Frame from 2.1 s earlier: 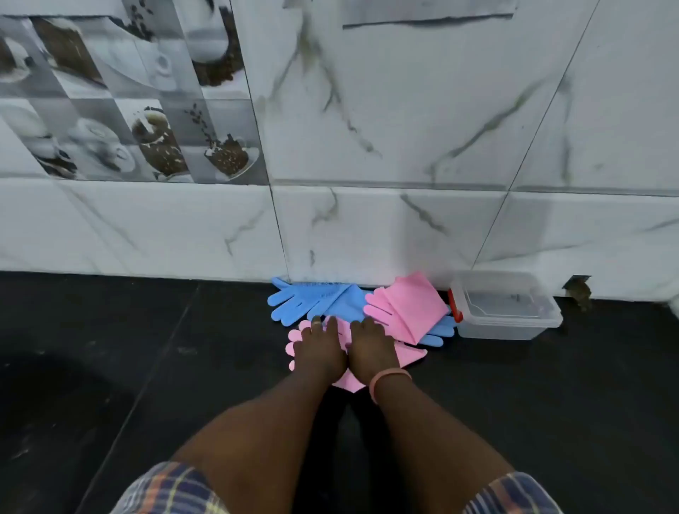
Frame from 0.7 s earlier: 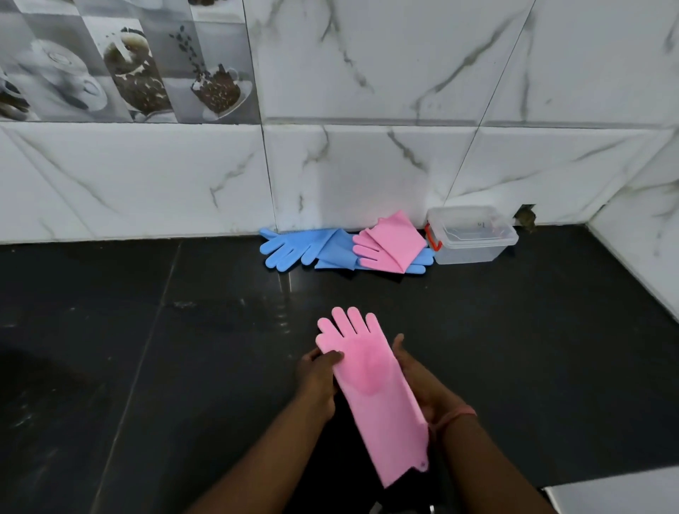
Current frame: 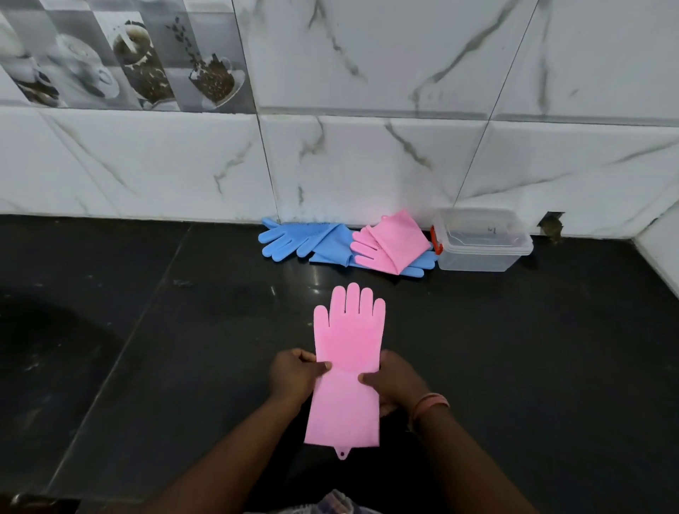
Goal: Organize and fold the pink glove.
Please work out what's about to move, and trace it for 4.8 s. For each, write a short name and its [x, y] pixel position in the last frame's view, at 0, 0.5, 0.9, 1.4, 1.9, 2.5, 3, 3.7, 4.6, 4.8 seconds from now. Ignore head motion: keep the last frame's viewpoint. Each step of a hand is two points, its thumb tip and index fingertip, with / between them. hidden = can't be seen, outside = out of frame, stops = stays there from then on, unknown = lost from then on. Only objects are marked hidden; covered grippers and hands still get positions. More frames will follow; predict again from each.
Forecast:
pink rubber glove: [346, 373] [360, 372] [350, 378] [350, 378] [350, 378] [350, 378] [350, 378] [350, 378] [348, 369] [348, 369]
pink rubber glove: [393, 244] [393, 243] [394, 237] [345, 318] [349, 342] [349, 391] [356, 358] [353, 356] [354, 363] [352, 364]
left hand: [329, 367]/[318, 369] [352, 378]/[348, 335] [335, 314]/[340, 316] [335, 312]/[347, 300] [329, 303]/[341, 315] [339, 357]/[342, 348] [342, 339]/[344, 313] [335, 334]/[328, 310] [328, 403]/[320, 406] [325, 405]/[317, 408]
right hand: [360, 373]/[361, 367] [385, 280]/[385, 276] [399, 239]/[397, 232] [400, 323]/[393, 316] [364, 321]/[360, 309] [367, 347]/[377, 333] [368, 322]/[371, 306] [366, 316]/[373, 302] [375, 393]/[384, 383] [375, 393]/[379, 384]

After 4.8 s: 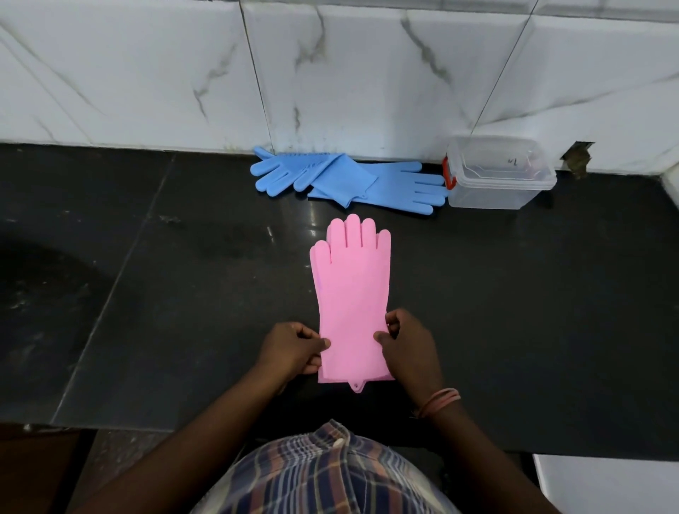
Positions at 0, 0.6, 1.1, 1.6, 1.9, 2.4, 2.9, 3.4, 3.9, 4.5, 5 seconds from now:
left hand: [327, 342]/[319, 345] [330, 263]/[315, 261] [331, 268]/[321, 270] [328, 266]/[319, 265] [328, 265]/[314, 256] [338, 330]/[319, 331] [330, 343]/[319, 345] [335, 345]/[321, 349] [332, 352]/[320, 352] [328, 314]/[315, 310] [346, 286]/[335, 255]
right hand: [378, 331]/[383, 323] [375, 257]/[385, 257] [373, 253]/[377, 249] [372, 254]/[379, 246] [370, 263]/[382, 257] [378, 319]/[385, 315] [391, 339]/[388, 342] [395, 342]/[389, 344] [393, 343]/[389, 340] [382, 310]/[387, 296] [357, 278]/[367, 247]

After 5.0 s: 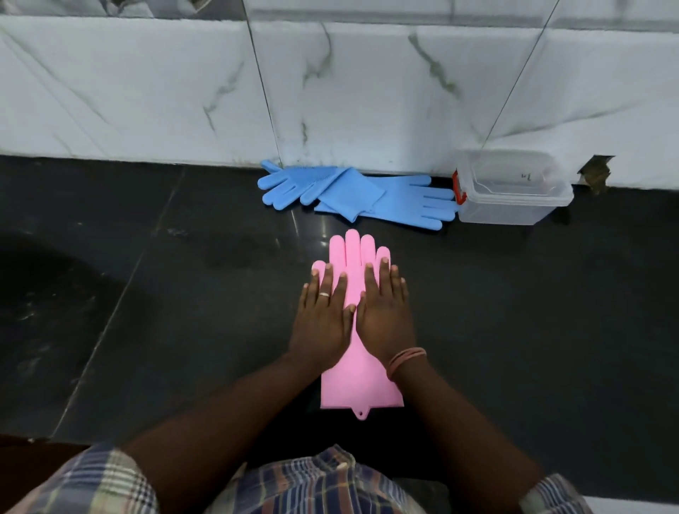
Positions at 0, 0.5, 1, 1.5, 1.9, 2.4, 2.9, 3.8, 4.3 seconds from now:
left hand: [350, 303]/[339, 271] [364, 266]/[356, 237] [364, 269]/[350, 236] [354, 262]/[335, 239] [309, 268]/[308, 260] [322, 270]/[319, 267] [320, 270]/[317, 271] [328, 237]/[338, 241] [352, 240]/[350, 224]
right hand: [362, 295]/[373, 263] [385, 249]/[383, 243] [383, 258]/[385, 246] [369, 250]/[367, 235] [356, 245]/[350, 234] [334, 244]/[336, 228] [344, 252]/[339, 245] [346, 239]/[348, 236] [349, 250]/[352, 232]

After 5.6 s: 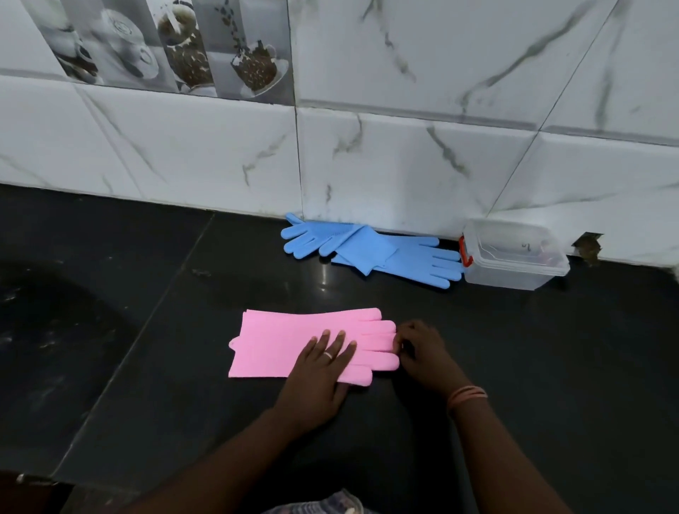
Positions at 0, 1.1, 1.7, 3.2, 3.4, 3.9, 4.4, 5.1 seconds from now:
pink rubber glove: [315, 346] [319, 347] [319, 347] [319, 347] [324, 342] [328, 342] [360, 344] [358, 347]
pink rubber glove: [315, 343] [319, 344] [319, 344] [319, 344] [324, 340] [329, 340] [360, 342] [358, 345]
left hand: [348, 380]/[354, 340] [268, 340]/[250, 307] [272, 341]/[248, 317] [264, 322]/[246, 311] [262, 333]/[259, 338] [284, 324]/[286, 329] [370, 312]/[347, 302] [324, 325]/[319, 311]
right hand: [403, 354]/[398, 354] [400, 322]/[403, 322] [349, 319]/[365, 296] [307, 337]/[318, 297] [307, 336]/[316, 299] [305, 335]/[315, 300] [377, 312]/[347, 313] [381, 347]/[388, 327]

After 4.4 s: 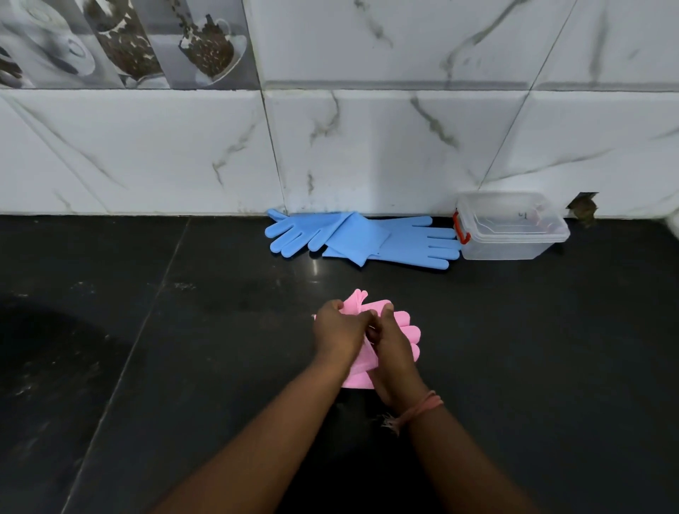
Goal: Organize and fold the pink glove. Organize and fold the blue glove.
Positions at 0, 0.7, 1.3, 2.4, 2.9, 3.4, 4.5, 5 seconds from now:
pink rubber glove: [366, 344] [363, 346] [423, 304] [502, 324] [512, 322] stops
pink rubber glove: [366, 342] [364, 344] [423, 302] [503, 322] [512, 320] stops
blue rubber glove: [402, 242] [402, 242] [402, 242] [402, 242] [402, 242] [400, 220] [349, 392] [378, 402]
left hand: [371, 308]/[345, 299] [324, 327]/[317, 312] [426, 326]/[418, 320] [486, 314]/[463, 296] [422, 282]/[425, 278] [367, 292]/[369, 290] [362, 323]/[363, 336] [359, 331]/[367, 359]
right hand: [379, 306]/[347, 312] [387, 341]/[392, 320] [456, 267]/[431, 266] [537, 316]/[537, 311] [466, 272]/[460, 267] [443, 215]/[438, 207] [327, 413]/[363, 338] [404, 361]/[369, 341]

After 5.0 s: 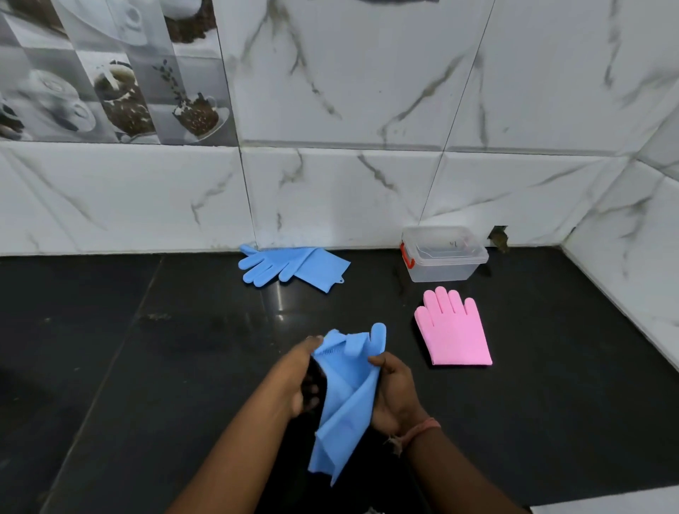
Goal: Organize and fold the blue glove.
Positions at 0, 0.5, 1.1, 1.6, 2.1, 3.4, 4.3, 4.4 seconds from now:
blue rubber glove: [345, 397] [350, 410] [341, 382] [343, 389] stops
blue rubber glove: [294, 266] [294, 266] [294, 266] [294, 266] [295, 263] [297, 320] [340, 371] [342, 370]
left hand: [326, 336]/[334, 360] [341, 380]/[339, 375] [330, 363]/[327, 338] [317, 339]/[313, 326] [308, 328]/[307, 314] [296, 303]/[303, 306] [322, 339]/[322, 327] [325, 333]/[323, 323]
right hand: [364, 357]/[335, 347] [366, 378]/[359, 362] [351, 357]/[349, 332] [340, 343]/[337, 337] [316, 289]/[314, 273] [293, 337]/[298, 318] [349, 356]/[347, 340] [352, 349]/[351, 332]

